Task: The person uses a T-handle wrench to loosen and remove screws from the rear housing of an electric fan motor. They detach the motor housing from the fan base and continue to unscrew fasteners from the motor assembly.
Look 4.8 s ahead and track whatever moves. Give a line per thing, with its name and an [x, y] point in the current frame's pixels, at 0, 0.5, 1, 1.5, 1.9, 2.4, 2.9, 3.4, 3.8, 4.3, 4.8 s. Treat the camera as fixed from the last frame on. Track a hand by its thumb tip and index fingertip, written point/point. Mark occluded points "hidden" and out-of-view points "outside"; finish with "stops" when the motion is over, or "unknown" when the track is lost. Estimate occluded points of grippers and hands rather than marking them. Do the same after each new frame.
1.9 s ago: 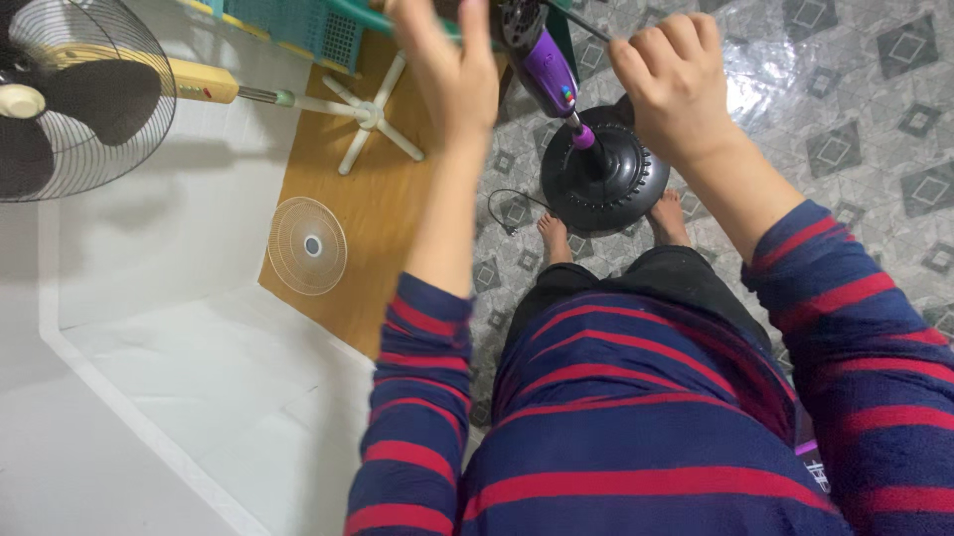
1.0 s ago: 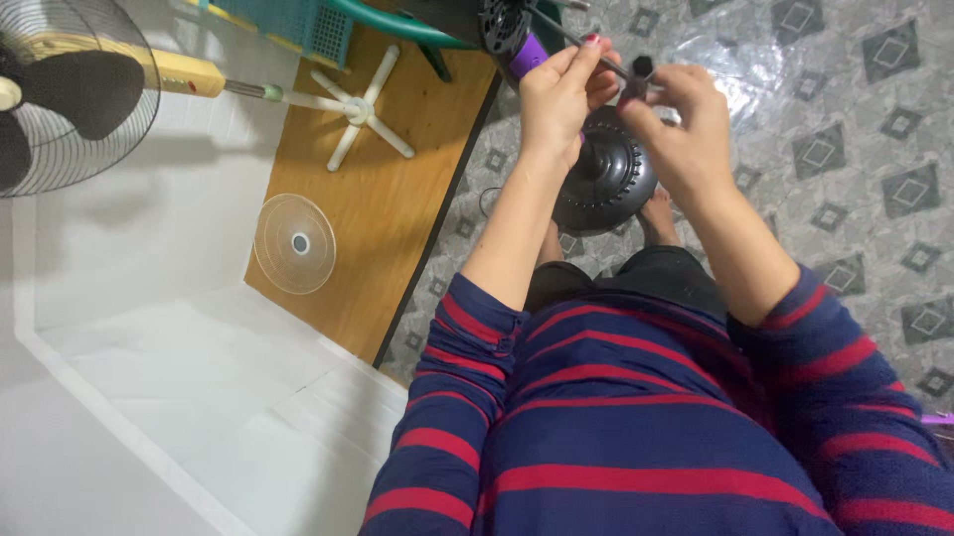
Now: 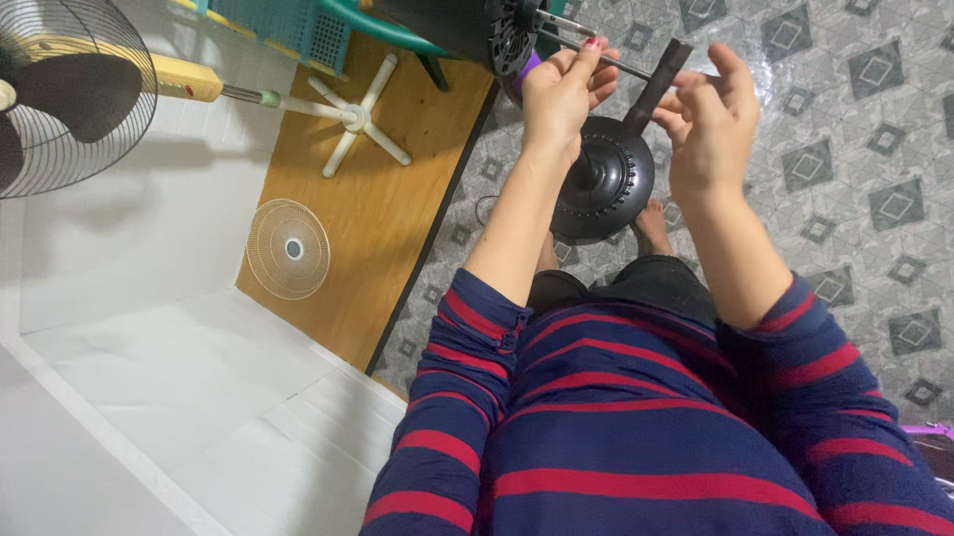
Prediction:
left hand: [593, 43]/[608, 46] [587, 45]/[604, 29] [589, 43]/[601, 26] [590, 44]/[602, 26] [580, 45]/[596, 25] [568, 42]/[578, 12] [561, 38]/[560, 44] [562, 39]/[571, 35] [565, 42]/[579, 33] [564, 41]/[558, 48] [562, 43]/[571, 44]
right hand: [676, 95]/[692, 52] [690, 61]/[664, 87] [702, 83]/[695, 59] [722, 65]/[710, 37] [642, 91]/[673, 60] [664, 91]/[647, 72] [646, 91]/[656, 58] [651, 90]/[671, 56] [675, 90]/[661, 57] [644, 101]/[658, 73] [647, 96]/[670, 85]

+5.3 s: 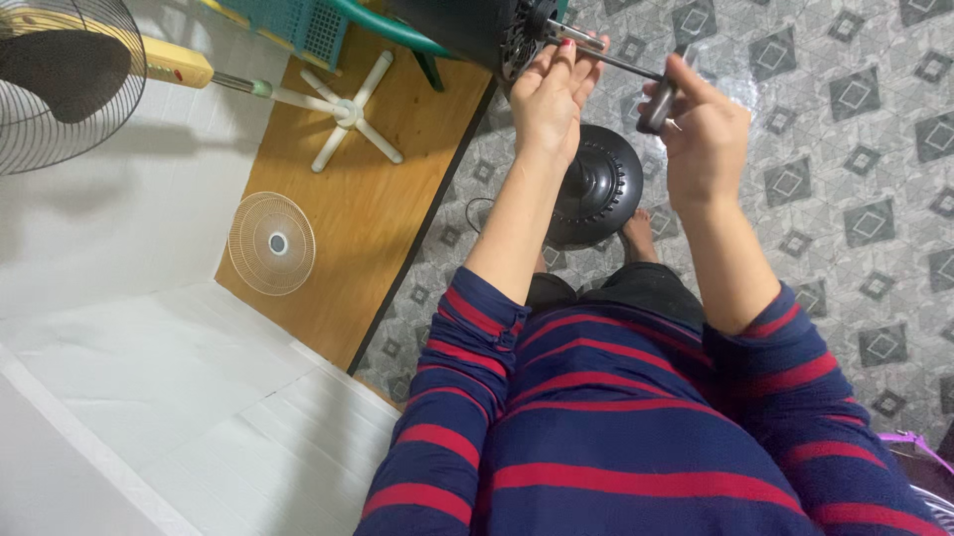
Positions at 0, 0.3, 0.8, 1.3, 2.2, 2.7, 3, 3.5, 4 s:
black T-handle wrench: [653, 77] [653, 81] [659, 76] [654, 88] [722, 119] [741, 125] [737, 130] [629, 58] [634, 73]
black and purple stand fan with bare motor head: [481, 30] [481, 30] [481, 30] [481, 30] [511, 39] [484, 56] [470, 57] [479, 51] [486, 49]
left hand: [564, 46]/[580, 39] [563, 46]/[577, 30] [574, 44]/[576, 32] [575, 44]/[574, 45] [569, 57]/[573, 47] [534, 78]/[540, 67] [517, 70]/[521, 59] [552, 68]/[563, 60] [561, 74]/[571, 73]
right hand: [679, 107]/[671, 62] [657, 99]/[686, 73] [671, 103]/[674, 67] [658, 95]/[672, 85] [734, 118]/[743, 112] [753, 122]/[764, 115] [744, 136]/[759, 132] [592, 85]/[596, 77] [616, 94]/[617, 97]

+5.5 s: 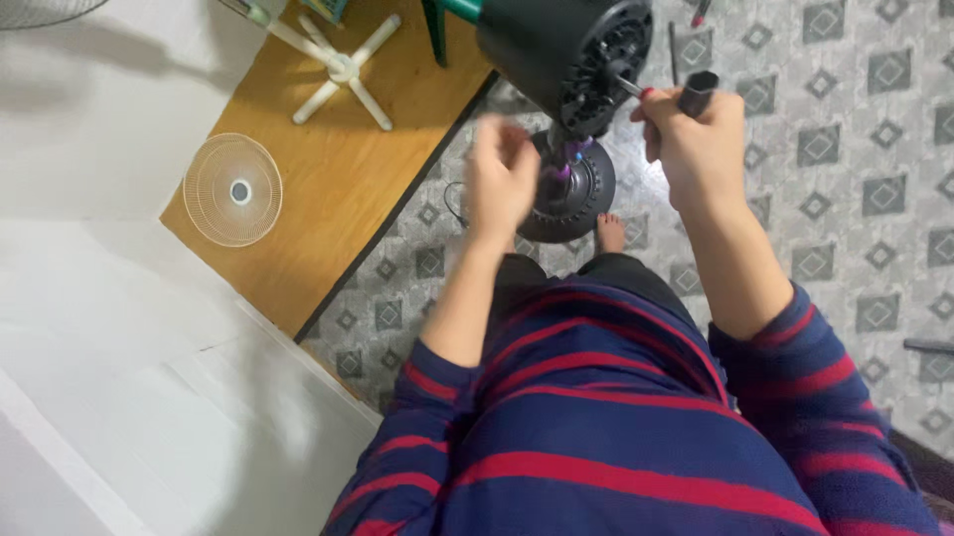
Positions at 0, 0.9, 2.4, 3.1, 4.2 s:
black T-handle wrench: [686, 92] [668, 165] [570, 216] [530, 131] [532, 133]
black and purple stand fan with bare motor head: [569, 54] [578, 66] [551, 60] [573, 45] [574, 51]
left hand: [539, 150]/[532, 123] [563, 72]/[570, 9] [534, 182]/[565, 198] [571, 120]/[535, 62] [572, 128]/[541, 72]
right hand: [646, 89]/[637, 114] [658, 155]/[656, 146] [580, 226]/[580, 207] [615, 99]/[624, 99] [613, 107]/[634, 111]

